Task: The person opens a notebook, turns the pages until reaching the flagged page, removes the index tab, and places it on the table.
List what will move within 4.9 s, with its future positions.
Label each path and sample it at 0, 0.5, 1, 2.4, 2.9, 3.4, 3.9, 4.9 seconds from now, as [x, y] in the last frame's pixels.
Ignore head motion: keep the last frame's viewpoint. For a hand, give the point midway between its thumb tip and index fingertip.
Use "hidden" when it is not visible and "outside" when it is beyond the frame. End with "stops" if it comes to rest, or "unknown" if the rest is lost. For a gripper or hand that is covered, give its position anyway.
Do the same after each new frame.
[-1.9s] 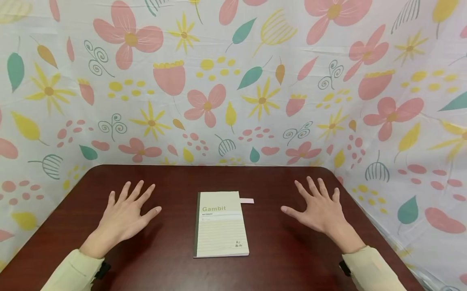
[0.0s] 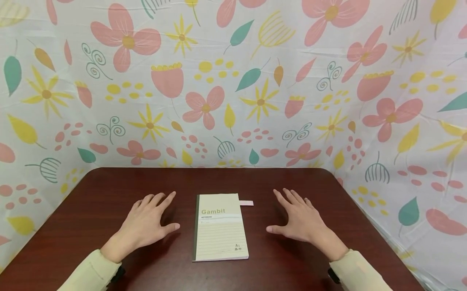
left hand: [185, 209] [194, 216] [200, 220] [204, 224] stops
right hand: [278, 208] [265, 217] [255, 223] [251, 223] [251, 223] [251, 221] [249, 216] [235, 204]

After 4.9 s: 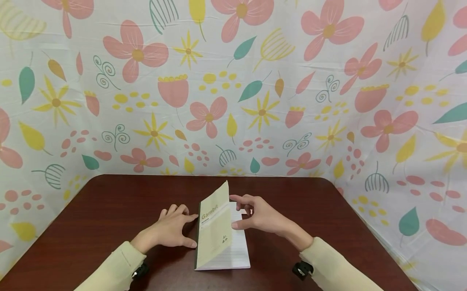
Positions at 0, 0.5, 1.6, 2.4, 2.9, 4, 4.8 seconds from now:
pale green Gambit notebook: [221, 232] [221, 232] [217, 233] [206, 232] [200, 232] [196, 234] [198, 235]
left hand: [205, 231] [203, 216] [200, 194] [185, 195] [172, 201] [162, 218] [164, 228]
right hand: [237, 210] [231, 207] [204, 219] [200, 229] [206, 232] [236, 235] [247, 236]

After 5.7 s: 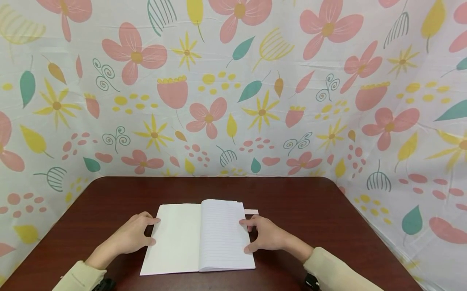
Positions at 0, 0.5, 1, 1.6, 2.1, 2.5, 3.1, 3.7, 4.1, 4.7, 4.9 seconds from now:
right hand: [249, 236] [249, 236] [247, 237] [242, 237] [242, 239] [240, 236] [236, 228] [233, 222] [224, 221] [213, 222] [209, 222]

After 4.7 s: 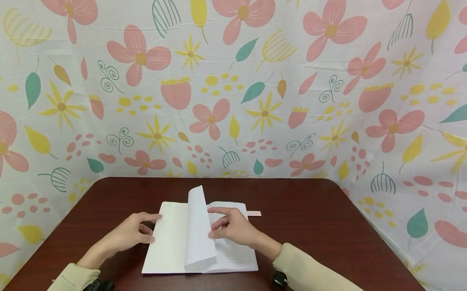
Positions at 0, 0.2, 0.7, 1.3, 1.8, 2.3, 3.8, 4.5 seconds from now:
right hand: [215, 223] [212, 223] [204, 223] [193, 227] [184, 233] [182, 237] [251, 233] [251, 237]

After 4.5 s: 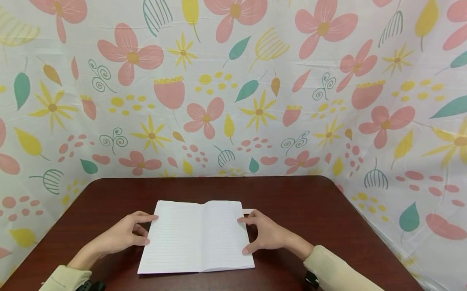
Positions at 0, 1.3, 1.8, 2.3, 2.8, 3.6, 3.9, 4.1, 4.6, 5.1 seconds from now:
right hand: [247, 235] [236, 231] [226, 227] [225, 236] [225, 237] [227, 222] [224, 217] [220, 215] [211, 219] [205, 218]

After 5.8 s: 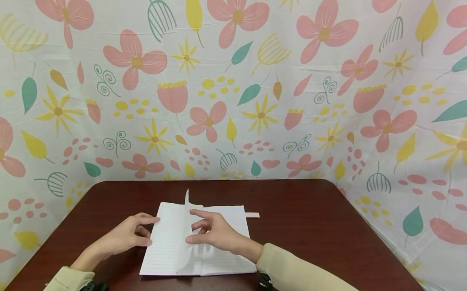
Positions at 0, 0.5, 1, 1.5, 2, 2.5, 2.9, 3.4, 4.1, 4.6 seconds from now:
right hand: [196, 225] [191, 238] [194, 243] [213, 242] [242, 237] [252, 241] [251, 242] [251, 244] [244, 239] [236, 237]

